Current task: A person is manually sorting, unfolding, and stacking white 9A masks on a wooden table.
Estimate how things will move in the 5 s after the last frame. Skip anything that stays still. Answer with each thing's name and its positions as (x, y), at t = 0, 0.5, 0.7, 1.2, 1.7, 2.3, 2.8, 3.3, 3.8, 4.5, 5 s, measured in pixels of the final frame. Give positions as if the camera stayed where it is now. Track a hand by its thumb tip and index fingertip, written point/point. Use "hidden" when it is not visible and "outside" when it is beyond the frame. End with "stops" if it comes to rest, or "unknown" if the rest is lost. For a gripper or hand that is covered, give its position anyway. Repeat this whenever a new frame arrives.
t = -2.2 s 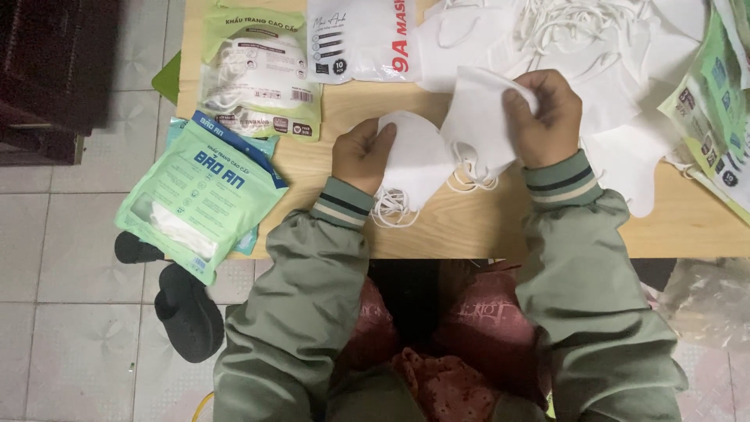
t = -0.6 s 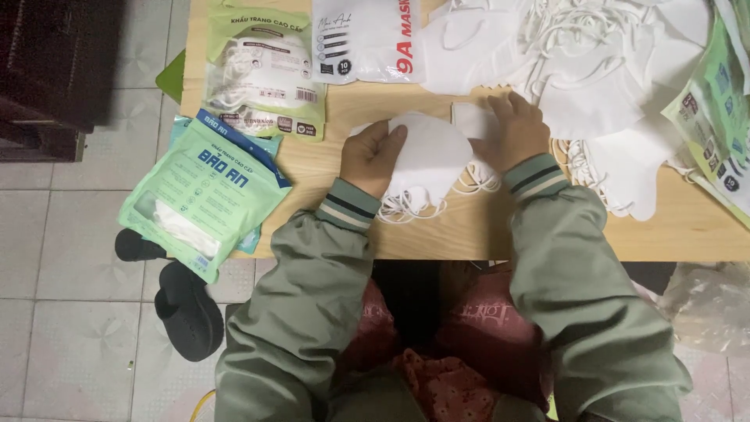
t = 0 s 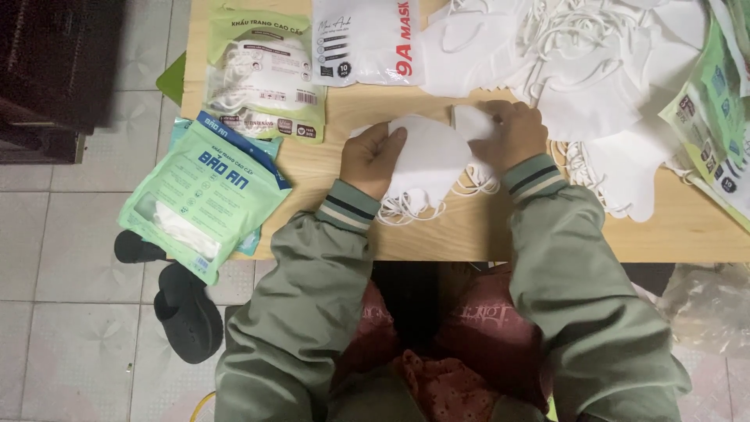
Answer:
stack of white masks: (424, 162) (419, 159) (419, 158) (414, 162) (414, 162) (406, 177) (403, 178) (398, 181) (416, 172) (415, 159) (419, 160)
white folded mask: (475, 129) (484, 119) (493, 117) (463, 141) (477, 143) (437, 161) (439, 164) (433, 173) (428, 165) hidden hidden
left hand: (397, 133)/(402, 131) (389, 128)/(395, 125) (389, 127)/(383, 152) (393, 129)/(397, 126) (395, 131)/(399, 128) (410, 133)/(413, 131) (408, 130)/(410, 130) (403, 132)/(412, 135) (405, 126)/(415, 130) (395, 129)/(401, 129) (395, 134)/(402, 136)
right hand: (475, 142)/(487, 106) (493, 102)/(507, 95) (500, 102)/(513, 94) (462, 130)/(470, 112) (472, 133)/(473, 116) (435, 147)/(447, 138) (439, 143)/(446, 141) (433, 144)/(437, 144) (431, 143)/(441, 139) (453, 147)/(455, 122) (467, 163)/(463, 134)

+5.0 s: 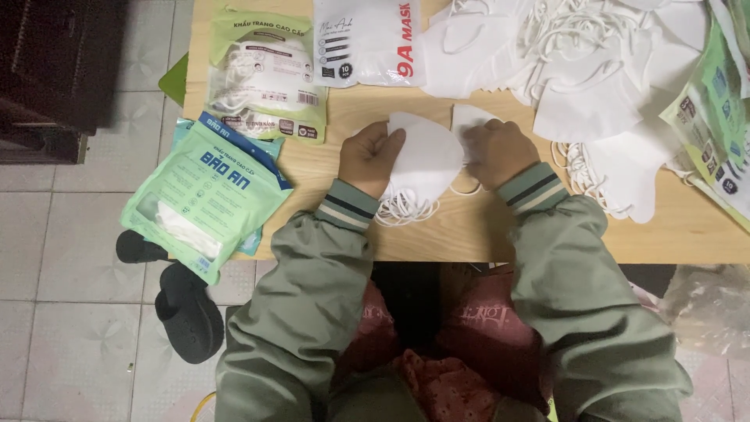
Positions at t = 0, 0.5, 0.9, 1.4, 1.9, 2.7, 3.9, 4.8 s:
stack of white masks: (420, 162) (417, 159) (420, 158) (417, 157) (415, 159) (412, 179) (403, 179) (405, 160)
white folded mask: (472, 129) (474, 135) (483, 132) (483, 109) (486, 93) (419, 114) (428, 129) hidden
left hand: (395, 136)/(402, 138) (394, 132)/(386, 108) (387, 134)/(379, 101) (384, 136)/(376, 99) (388, 131)/(378, 95) (404, 138)/(381, 89) (381, 105)/(381, 106) (374, 133)/(372, 126)
right hand: (467, 164)/(463, 135) (493, 127)/(487, 97) (512, 115)/(491, 101) (503, 101)/(507, 108) (508, 95)/(521, 123) (444, 127)/(448, 116) (431, 153)/(423, 150) (494, 141)/(504, 128)

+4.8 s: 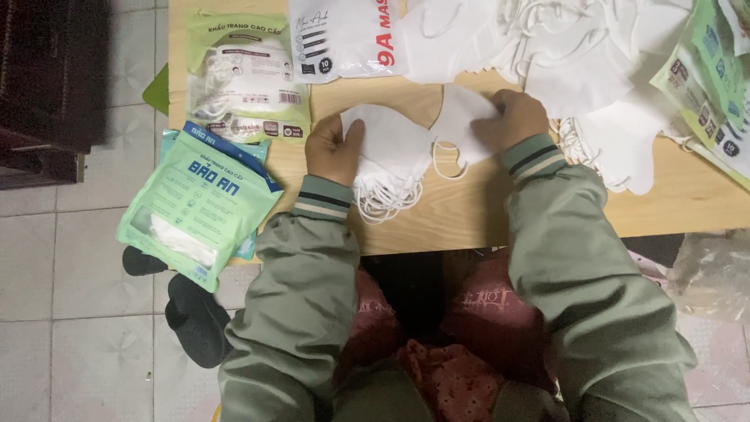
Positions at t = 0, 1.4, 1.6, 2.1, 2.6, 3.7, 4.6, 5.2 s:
stack of white masks: (389, 150) (392, 179) (402, 164) (379, 163) (507, 112) (492, 102) stops
white folded mask: (464, 122) (413, 133) (381, 101) (480, 115) (490, 152) (498, 164) hidden hidden
white folded mask: hidden hidden hidden hidden hidden hidden (423, 143) (442, 148)
small stack of white masks: hidden hidden hidden hidden hidden hidden (416, 155) (438, 155)
left hand: (355, 126)/(353, 119) (384, 118)/(390, 117) (329, 106)/(333, 114) (373, 110)/(368, 97) (392, 130)/(386, 115) (398, 139)/(395, 131) (391, 129)/(395, 137) (436, 121)/(443, 123)
right hand: (478, 123)/(488, 108) (427, 129)/(427, 121) (432, 117)/(431, 100) (385, 168)/(401, 114) (525, 111)/(530, 62) (504, 119)/(505, 95) (449, 122)/(444, 111) (446, 127)/(443, 115)

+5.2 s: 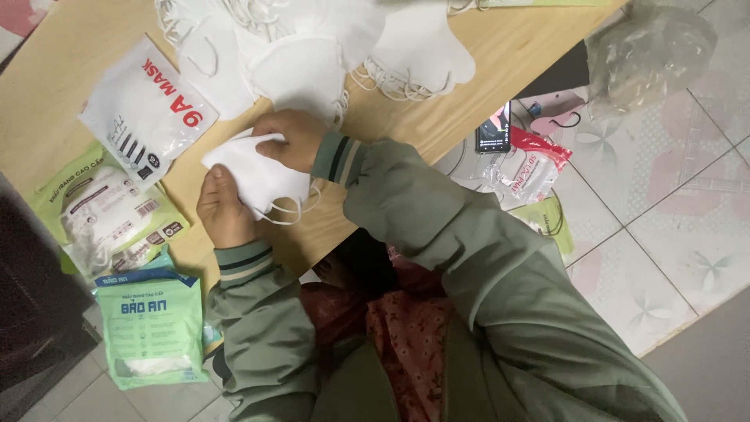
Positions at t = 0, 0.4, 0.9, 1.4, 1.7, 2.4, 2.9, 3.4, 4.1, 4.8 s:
small stack of white masks: (262, 176) (250, 173) stops
white folded mask: hidden hidden hidden hidden (291, 74) (261, 101) (246, 164) hidden hidden hidden
left hand: (217, 165)/(231, 156) (203, 176)/(221, 187) (199, 177)/(216, 202) (204, 177)/(221, 196) (205, 177)/(221, 197) (204, 177)/(221, 191) (203, 178)/(216, 171) (207, 176)/(216, 171) (210, 176)/(223, 194) (211, 174)/(224, 191)
right hand: (256, 143)/(250, 130) (294, 74)/(297, 36) (314, 83)/(320, 49) (335, 78)/(310, 43) (324, 82)/(315, 45) (278, 77)/(280, 66) (260, 138)/(257, 129) (284, 91)/(282, 69) (327, 70)/(314, 70) (324, 71)/(309, 72)

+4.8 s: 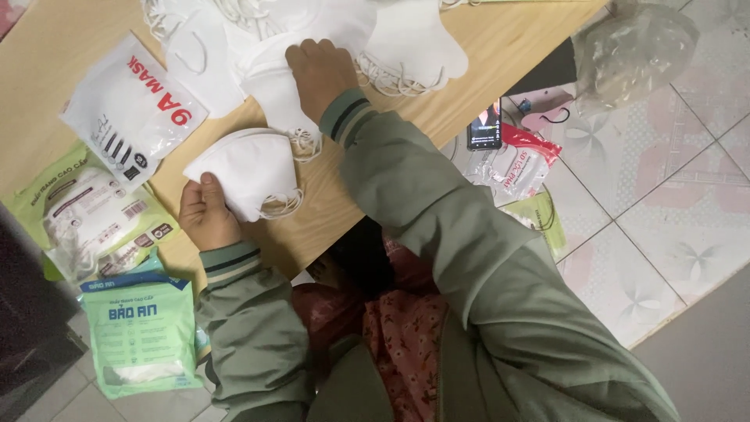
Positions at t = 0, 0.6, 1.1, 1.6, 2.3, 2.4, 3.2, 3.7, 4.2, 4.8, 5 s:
small stack of white masks: (246, 171) (252, 167) (252, 170) (252, 169) (253, 170) (260, 178) (259, 193) (250, 185) (260, 171) stops
white folded mask: (277, 80) (249, 159) (251, 167) hidden hidden hidden hidden hidden hidden hidden hidden
white folded mask: hidden hidden hidden hidden (248, 94) (253, 131) (226, 167) (245, 179) hidden hidden hidden
left hand: (205, 175)/(218, 192) (201, 176)/(209, 166) (210, 174)/(209, 160) (213, 173)/(218, 189) (217, 177)/(193, 163) (221, 176)/(218, 166) (170, 171)/(208, 158) (181, 166)/(219, 162) (219, 169)/(223, 161) (215, 170)/(225, 178) (213, 168)/(219, 197)
right hand: (317, 72)/(302, 73) (261, 110)/(260, 112) (251, 132)/(252, 132) (299, 83)/(302, 56) (268, 74)/(265, 68) (259, 102)/(263, 108) (238, 149)/(237, 147) (246, 156)/(239, 142) (280, 73)/(284, 37) (306, 75)/(313, 66) (297, 70)/(295, 56)

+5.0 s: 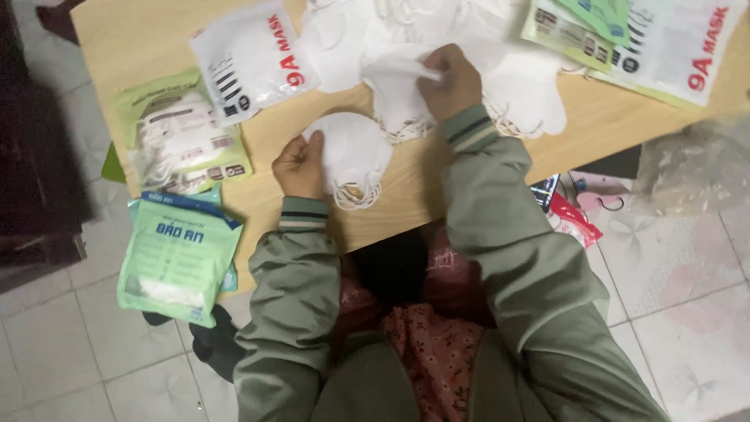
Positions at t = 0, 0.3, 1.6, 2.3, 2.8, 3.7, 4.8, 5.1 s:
small stack of white masks: (352, 150) (349, 156) (344, 136) (348, 147) (343, 144) (346, 135) stops
white folded mask: (398, 84) (363, 112) hidden hidden hidden hidden hidden hidden
white folded mask: hidden hidden hidden (392, 79) (341, 127) hidden hidden hidden
left hand: (319, 133)/(314, 160) (312, 134)/(322, 141) (308, 129)/(313, 135) (317, 133)/(319, 151) (307, 133)/(317, 133) (312, 130)/(316, 150) (314, 131)/(318, 146) (315, 132)/(322, 135)
right hand: (427, 79)/(433, 66) (383, 105)/(388, 91) (407, 83)/(432, 35) (416, 61)/(418, 47) (364, 102)/(363, 95) (404, 87)/(428, 51) (409, 88)/(424, 71) (419, 57)/(417, 55)

